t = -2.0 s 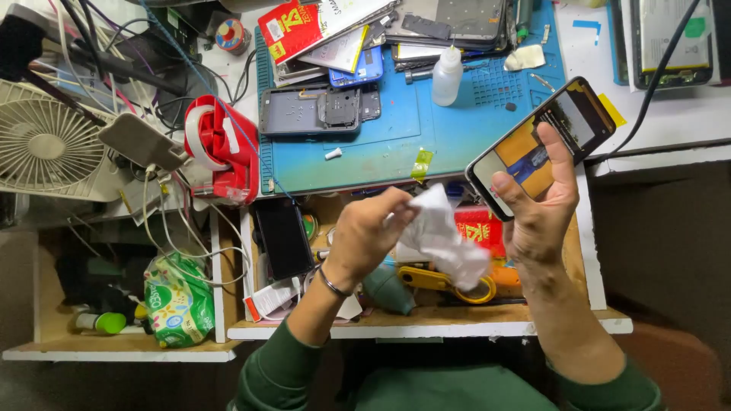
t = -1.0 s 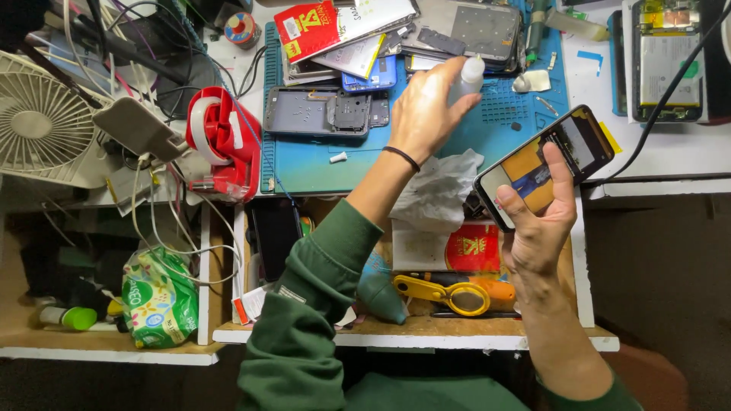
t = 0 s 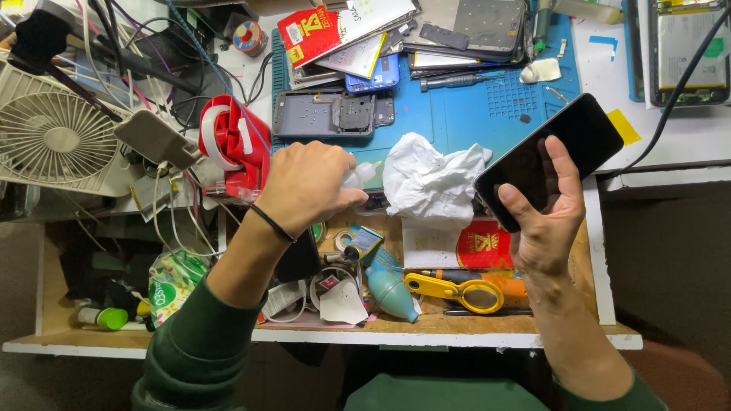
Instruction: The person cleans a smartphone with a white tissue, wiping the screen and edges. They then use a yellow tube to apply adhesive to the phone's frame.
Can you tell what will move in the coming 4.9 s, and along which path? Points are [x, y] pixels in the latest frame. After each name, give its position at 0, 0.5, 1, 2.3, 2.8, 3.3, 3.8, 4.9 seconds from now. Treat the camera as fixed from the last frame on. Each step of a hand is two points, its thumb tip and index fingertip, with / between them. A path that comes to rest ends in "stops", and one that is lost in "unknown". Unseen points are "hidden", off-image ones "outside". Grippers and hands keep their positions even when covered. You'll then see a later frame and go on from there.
black smartphone: [549, 162] [549, 163] [548, 163] [564, 160] [574, 146] [567, 138] [582, 140] [566, 153]
white tissue: [432, 178] [432, 178] [432, 178] [433, 225] [447, 299] [404, 310] [423, 284] [438, 261]
small translucent squeeze bottle: [355, 178] [354, 181] [400, 127] [471, 87] stops
left hand: [361, 196]/[347, 172] [359, 202]/[345, 177] [415, 152]/[407, 118] [417, 221]/[422, 199] [436, 277]/[400, 285] [401, 271]/[370, 277] [415, 266]/[395, 272] [453, 279]/[444, 270]
right hand: [502, 186]/[552, 141] [503, 187]/[554, 140] [502, 188]/[554, 143] [527, 175]/[576, 137] [541, 155]/[595, 117] [531, 148]/[589, 106] [534, 156]/[608, 108] [526, 157]/[596, 123]

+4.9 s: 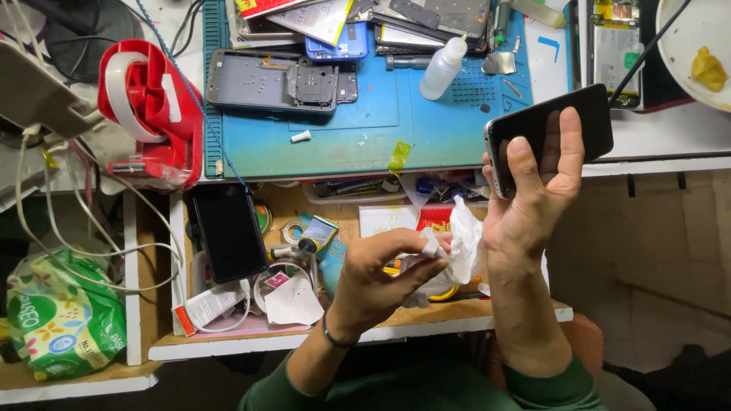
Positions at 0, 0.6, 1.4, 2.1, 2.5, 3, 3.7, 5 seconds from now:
black smartphone: [548, 139] [548, 148] [553, 151] [552, 148] [546, 161] [550, 164] [551, 162] [489, 163]
white tissue: [455, 249] [462, 262] [466, 259] [465, 259] [458, 238] [453, 238] [466, 262] [441, 250]
left hand: [446, 268]/[438, 258] [477, 235]/[478, 216] [486, 202]/[484, 201] [487, 185]/[480, 186] [474, 159]/[466, 157] [466, 162]/[458, 162] [478, 183]/[467, 184] [431, 199]/[422, 182]
right hand: [516, 141]/[570, 112] [505, 150]/[568, 120] [506, 154]/[575, 129] [504, 157]/[574, 130] [486, 169]/[561, 141] [481, 177]/[563, 150] [485, 175]/[565, 145] [470, 206]/[497, 136]

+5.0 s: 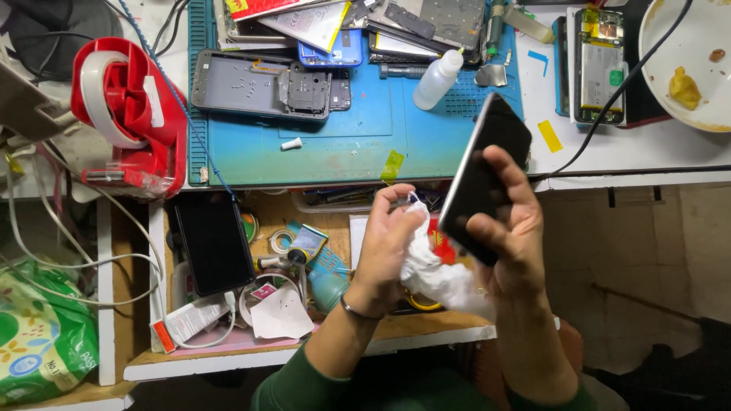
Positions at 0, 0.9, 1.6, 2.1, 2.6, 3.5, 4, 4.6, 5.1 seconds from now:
black smartphone: [485, 178] [429, 239] [496, 162] [500, 162] [496, 163] [520, 160] [524, 162] [532, 42] [526, 19]
white tissue: [434, 263] [467, 337] [432, 282] [431, 262] [433, 265] [432, 262] [432, 263] [433, 285] [432, 276]
left hand: [425, 212]/[415, 194] [380, 202]/[452, 200] [405, 224]/[420, 190] [417, 215]/[419, 195] [422, 217]/[424, 198] [423, 212]/[423, 202] [425, 213]/[424, 204] [438, 244]/[441, 240] [436, 243]/[441, 243]
right hand: [467, 222]/[493, 151] [423, 316]/[415, 233] [496, 176]/[501, 135] [503, 168]/[510, 134] [501, 171]/[503, 132] [494, 191]/[533, 141] [491, 191]/[537, 135] [498, 59]/[549, 13] [499, 35]/outside

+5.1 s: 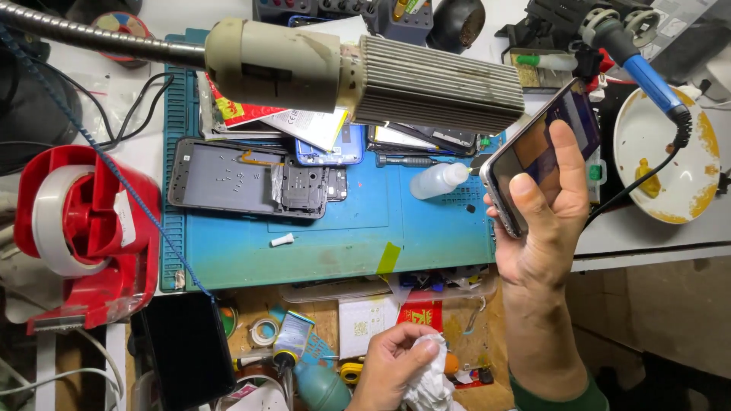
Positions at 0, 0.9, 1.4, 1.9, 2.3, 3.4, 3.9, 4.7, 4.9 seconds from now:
black smartphone: [540, 158] [547, 164] [557, 165] [559, 164] [563, 165] [566, 147] [570, 148] [561, 215] [552, 253]
white tissue: [432, 379] [427, 377] [426, 376] [427, 376] [427, 375] [428, 365] [427, 364] [445, 371] [458, 370]
left hand: [435, 342]/[438, 338] [432, 338]/[434, 333] [432, 339]/[435, 331] [432, 338]/[434, 331] [431, 337]/[432, 329] [433, 338]/[435, 331] [432, 337]/[434, 331] [450, 342]/[450, 336] [486, 361]/[478, 353]
right hand: [517, 178]/[557, 126] [525, 185]/[561, 131] [532, 188]/[572, 133] [532, 183]/[575, 132] [536, 186]/[579, 135] [531, 178]/[576, 116] [532, 182]/[582, 119] [506, 236]/[571, 190] [499, 269]/[563, 228]

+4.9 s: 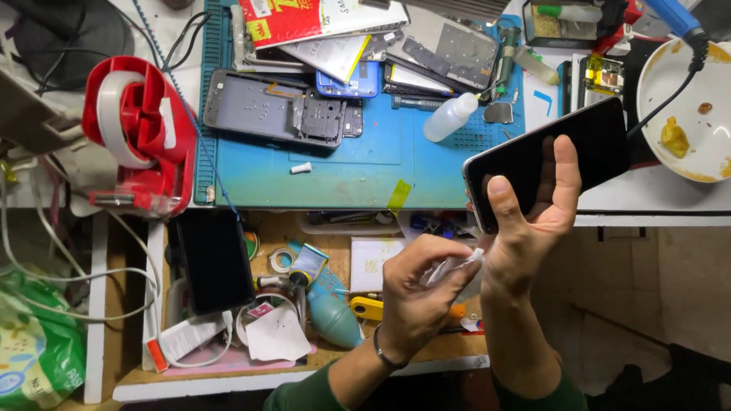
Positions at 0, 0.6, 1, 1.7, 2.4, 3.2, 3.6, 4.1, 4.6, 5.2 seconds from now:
black smartphone: [548, 163] [532, 215] [533, 225] [524, 200] [543, 202] [543, 204] [545, 207] [553, 212] [554, 216] [559, 222]
white tissue: [451, 271] [433, 261] [439, 267] [445, 334] [403, 317] [403, 310] [405, 306] [405, 305] [448, 348] [461, 349]
left hand: [478, 263]/[471, 255] [445, 220]/[440, 223] [448, 220]/[438, 227] [461, 302]/[455, 302] [407, 281]/[408, 276] [407, 274]/[408, 268] [392, 265]/[406, 247] [410, 260]/[404, 255] [475, 285]/[466, 283] [473, 269]/[463, 276]
right hand: [495, 179]/[561, 141] [470, 228]/[541, 196] [472, 238]/[539, 204] [517, 217]/[538, 167] [504, 217]/[557, 177] [502, 214]/[554, 178] [494, 217]/[557, 185] [492, 217]/[566, 192] [488, 220]/[563, 197] [488, 226]/[566, 206]

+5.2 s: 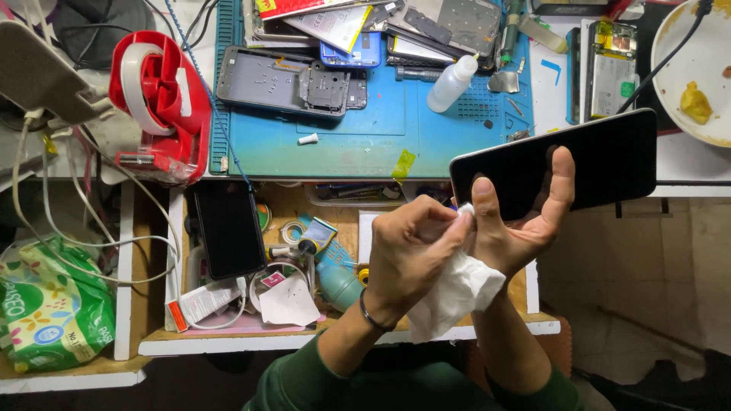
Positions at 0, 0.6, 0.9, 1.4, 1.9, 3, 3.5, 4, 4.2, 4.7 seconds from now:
black smartphone: [554, 169] [553, 164] [550, 166] [541, 166] [532, 176] [538, 165] [563, 172] [570, 168] [568, 169] [576, 169]
white tissue: [455, 288] [425, 296] [453, 298] [452, 296] [406, 225] [372, 260] stops
left hand: [467, 216]/[459, 225] [453, 228]/[449, 222] [476, 230]/[469, 234] [472, 231]/[466, 234] [397, 156]/[388, 164] [420, 224]/[398, 178] [518, 256]/[482, 174] [477, 273]/[479, 275] [481, 247]/[466, 258] [466, 240]/[467, 236]
right hand: [484, 178]/[562, 154] [490, 173]/[563, 149] [485, 177]/[558, 151] [480, 181]/[551, 153] [483, 194]/[546, 157] [520, 171]/[557, 139] [522, 182]/[585, 155] [535, 170]/[592, 148] [533, 170]/[592, 149] [537, 167]/[601, 149]

